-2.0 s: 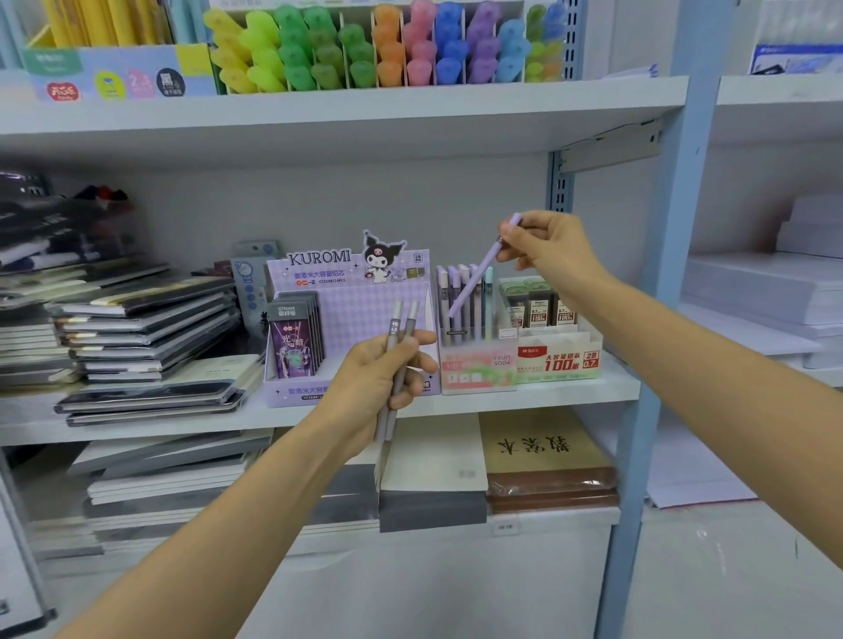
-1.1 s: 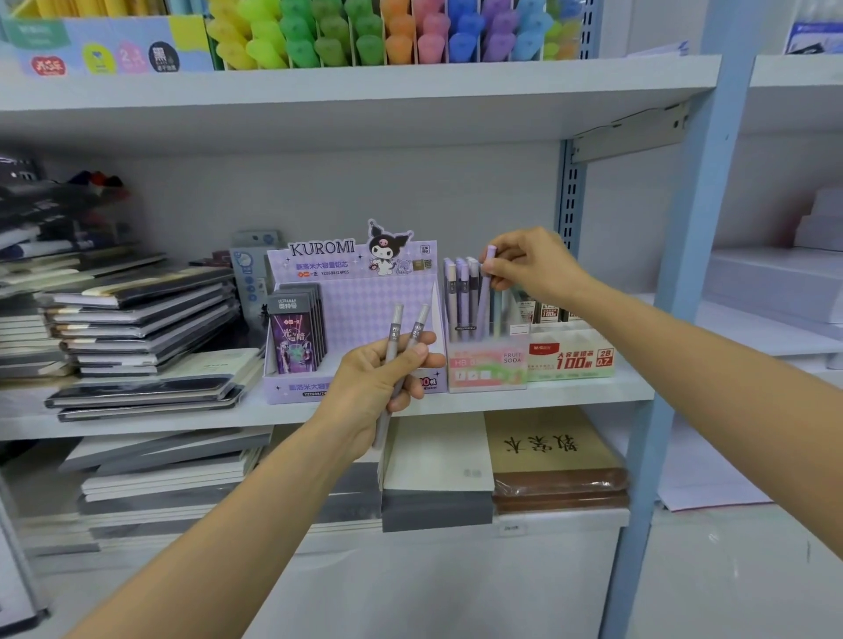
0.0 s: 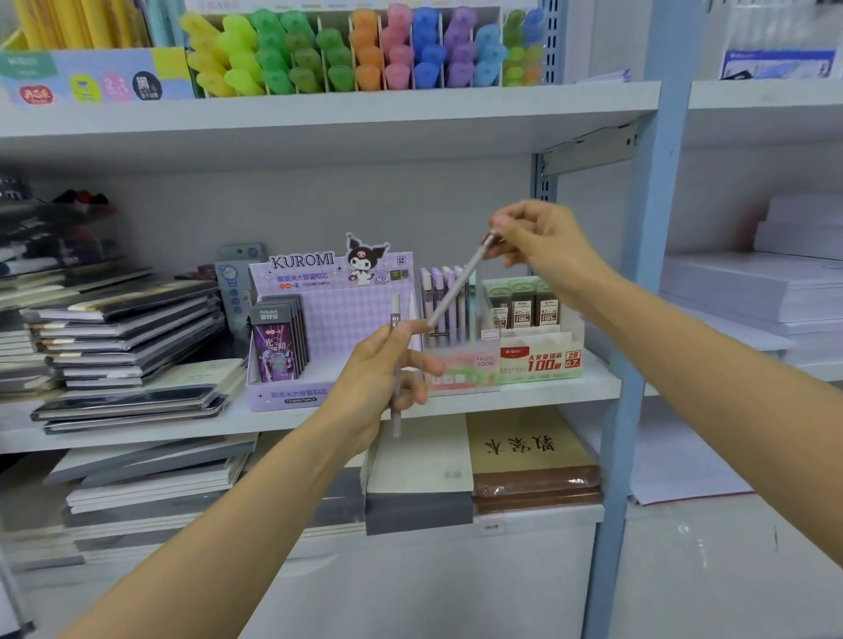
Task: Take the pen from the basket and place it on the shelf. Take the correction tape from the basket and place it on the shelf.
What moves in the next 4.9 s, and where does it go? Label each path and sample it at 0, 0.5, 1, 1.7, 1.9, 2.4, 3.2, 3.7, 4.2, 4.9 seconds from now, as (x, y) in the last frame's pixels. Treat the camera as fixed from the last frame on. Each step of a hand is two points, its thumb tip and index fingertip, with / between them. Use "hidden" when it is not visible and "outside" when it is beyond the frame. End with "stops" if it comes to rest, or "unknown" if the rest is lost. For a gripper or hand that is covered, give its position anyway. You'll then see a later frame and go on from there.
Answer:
grey pen: (460, 283) (477, 300) (467, 306) hidden hidden hidden hidden hidden hidden hidden
grey pen with pale cap: (396, 366) (394, 361) (403, 368) (439, 351) (473, 279) (481, 299) (467, 316) hidden hidden hidden
left hand: (407, 321)/(434, 328) (399, 337)/(422, 342) (415, 345)/(419, 346) (449, 329)/(457, 333) (435, 329)/(433, 304) (442, 380)/(437, 317) (385, 465)/(400, 436) outside outside outside
right hand: (497, 224)/(489, 226) (483, 260)/(478, 260) (462, 266)/(466, 257) (439, 301)/(433, 293) (496, 238)/(489, 236) (479, 268)/(477, 271) (410, 390)/(417, 405) outside outside outside

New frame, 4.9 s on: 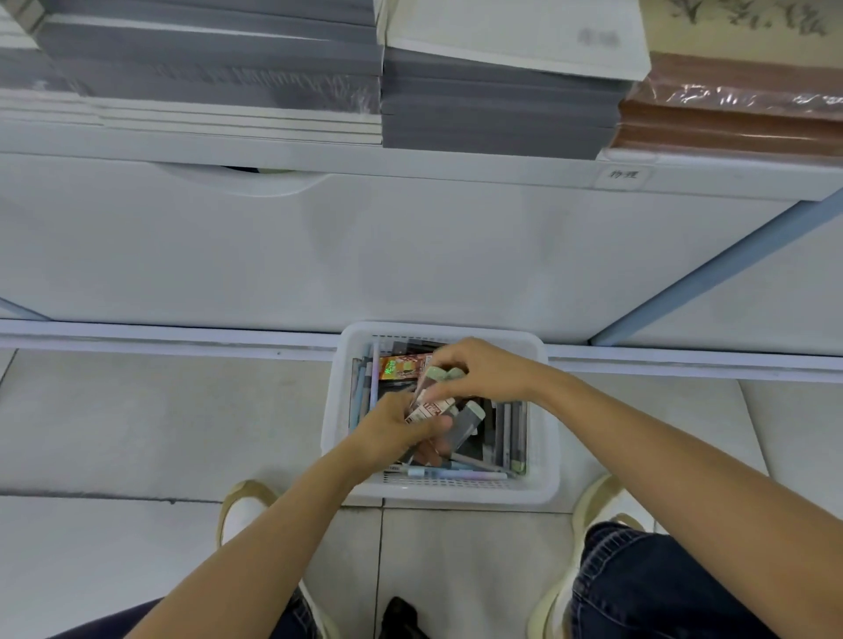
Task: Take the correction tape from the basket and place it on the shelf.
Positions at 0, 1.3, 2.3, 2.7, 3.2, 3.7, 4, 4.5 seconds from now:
green-capped lead refill case: (429, 387) (508, 256) hidden hidden hidden hidden hidden hidden
green-capped lead refill case: (429, 412) (436, 271) hidden hidden hidden hidden hidden hidden
green-capped lead refill case: (461, 430) (421, 277) hidden hidden hidden hidden hidden hidden
left hand: (451, 420)/(448, 422) (474, 275)/(488, 287) unknown
right hand: (417, 392)/(416, 387) (521, 203)/(509, 161) unknown

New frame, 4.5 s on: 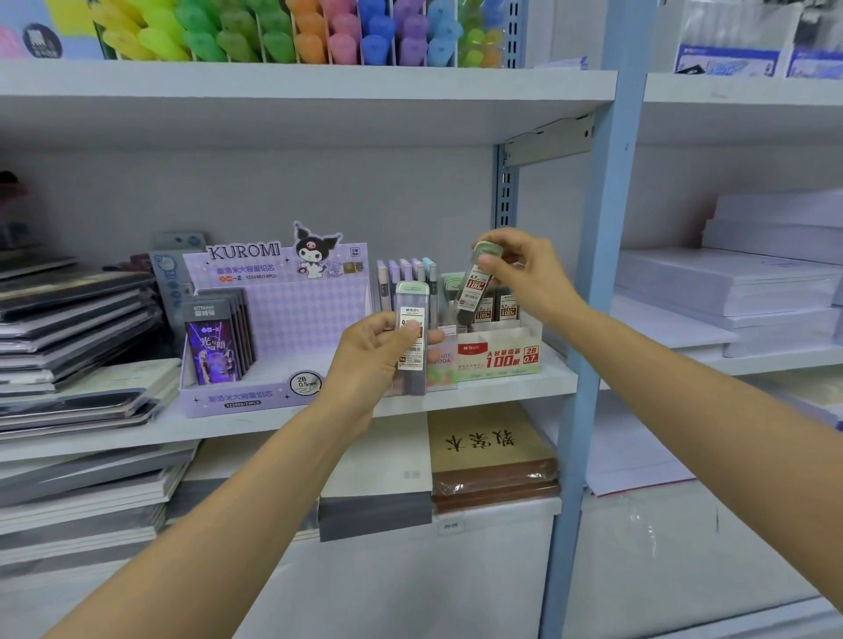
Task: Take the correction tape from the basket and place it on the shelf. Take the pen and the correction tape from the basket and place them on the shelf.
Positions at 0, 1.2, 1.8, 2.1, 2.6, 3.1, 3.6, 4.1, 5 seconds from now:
green-capped lead refill case: (477, 285) (463, 317) hidden hidden hidden hidden hidden hidden hidden
green-capped lead refill case: (411, 339) (493, 271) (460, 308) hidden hidden hidden hidden hidden hidden
left hand: (415, 322)/(425, 317) (429, 374)/(422, 314) (425, 374)/(424, 310) (391, 408)/(398, 358) outside outside outside outside outside
right hand: (481, 257)/(474, 245) (517, 233)/(511, 237) (467, 286)/(462, 278) (455, 325)/(443, 324) outside outside outside outside outside

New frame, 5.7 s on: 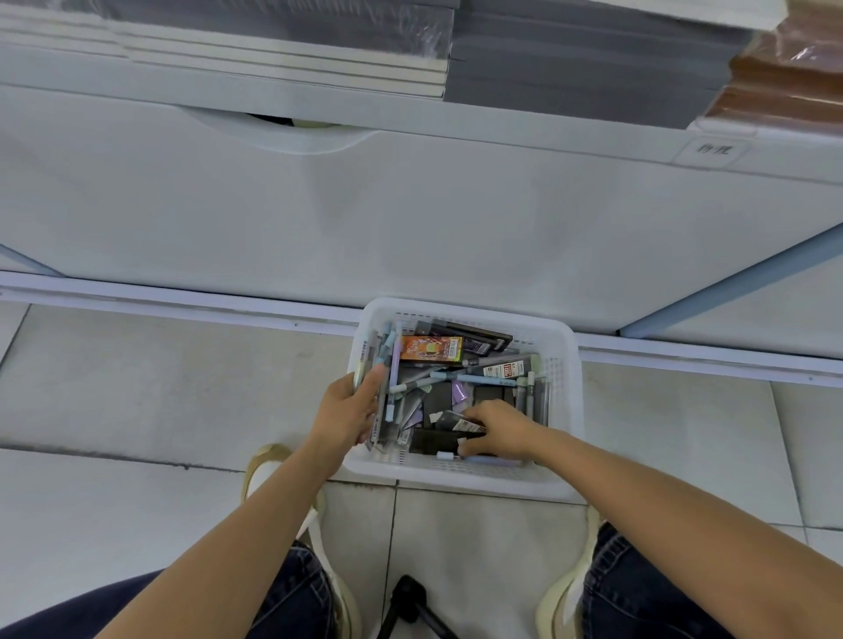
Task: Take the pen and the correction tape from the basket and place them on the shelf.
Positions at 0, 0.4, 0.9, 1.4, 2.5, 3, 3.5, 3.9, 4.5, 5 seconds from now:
green-capped lead refill case: (461, 423) (478, 355) (669, 159) hidden hidden hidden hidden hidden hidden hidden
black and purple Kuromi refill pack: (441, 441) (456, 380) (555, 260) hidden hidden hidden hidden hidden hidden hidden
grey pen with white tip: (384, 332) (401, 320) (475, 177) hidden hidden hidden hidden hidden hidden hidden
light blue pen: (381, 362) (387, 338) (455, 191) hidden hidden hidden hidden hidden hidden hidden
pastel gradient pen: (361, 370) (377, 333) (420, 184) hidden hidden hidden hidden hidden hidden hidden
left hand: (383, 364)/(382, 388) (424, 351)/(409, 367) (528, 265)/(472, 278) unknown
right hand: (454, 450)/(460, 440) (454, 377)/(459, 379) (618, 154)/(604, 173) unknown

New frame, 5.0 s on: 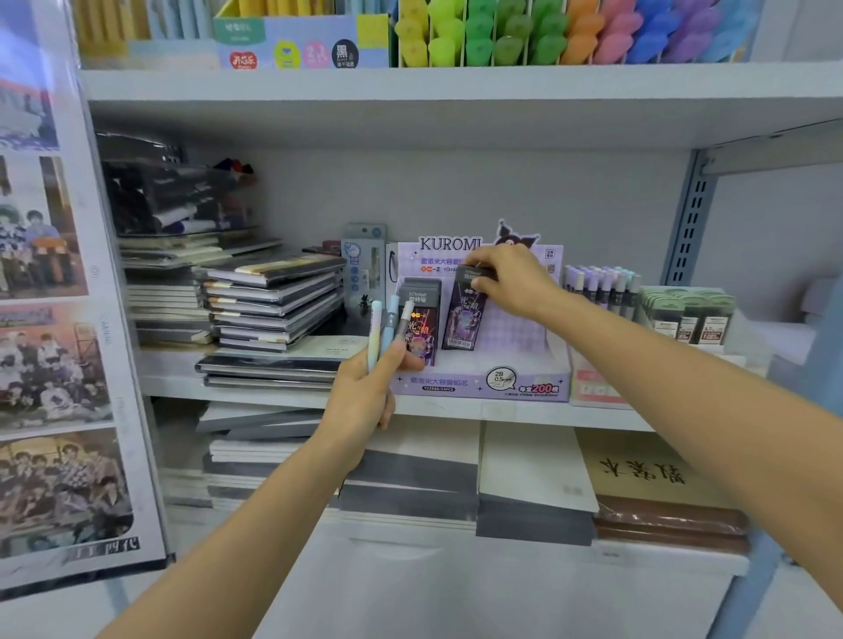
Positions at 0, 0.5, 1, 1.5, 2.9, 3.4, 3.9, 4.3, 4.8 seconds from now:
grey pen with white tip: (398, 339) (401, 338) (439, 346) (602, 290) (585, 308) hidden hidden hidden hidden
light blue pen: (387, 345) (389, 345) (429, 348) (549, 341) (542, 340) (585, 333) (645, 286) (624, 302) (606, 312)
pastel gradient pen: (371, 361) (373, 362) (411, 368) (519, 359) (516, 360) (549, 360) (533, 353) (544, 361) (554, 361)
left hand: (396, 340)/(416, 366) (400, 339)/(421, 366) (441, 331)/(470, 348) (561, 327)/(579, 339) (549, 335)/(550, 345) (582, 333)/(592, 349) (547, 337)/(549, 351) (560, 347)/(561, 363) (571, 350)/(581, 362)
right hand: (472, 280)/(462, 265) (464, 297)/(456, 281) (448, 304)/(440, 304) (639, 238)/(632, 234) (581, 283)/(594, 269) (578, 293)/(569, 290) (656, 248)/(650, 241) (620, 272)/(613, 266) (613, 258)/(605, 247)

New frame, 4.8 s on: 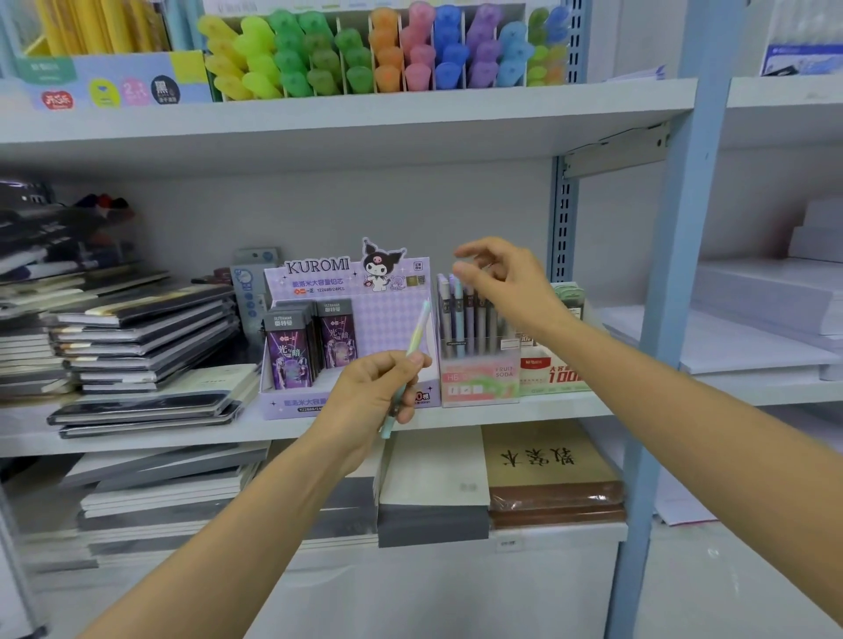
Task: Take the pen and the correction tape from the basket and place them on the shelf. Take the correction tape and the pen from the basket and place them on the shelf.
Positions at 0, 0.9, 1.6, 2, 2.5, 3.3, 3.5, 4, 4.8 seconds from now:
pastel gradient pen: (406, 369) (472, 349) (492, 304) (480, 309) (473, 314) hidden hidden hidden hidden
left hand: (420, 356)/(431, 367) (461, 333)/(463, 320) (468, 400)/(458, 326) (466, 408)/(458, 329) (464, 408)/(459, 328) outside outside outside outside
right hand: (454, 266)/(451, 256) (461, 292)/(444, 281) (509, 259)/(501, 259) (490, 265)/(482, 268) (471, 276)/(474, 272) outside outside outside outside

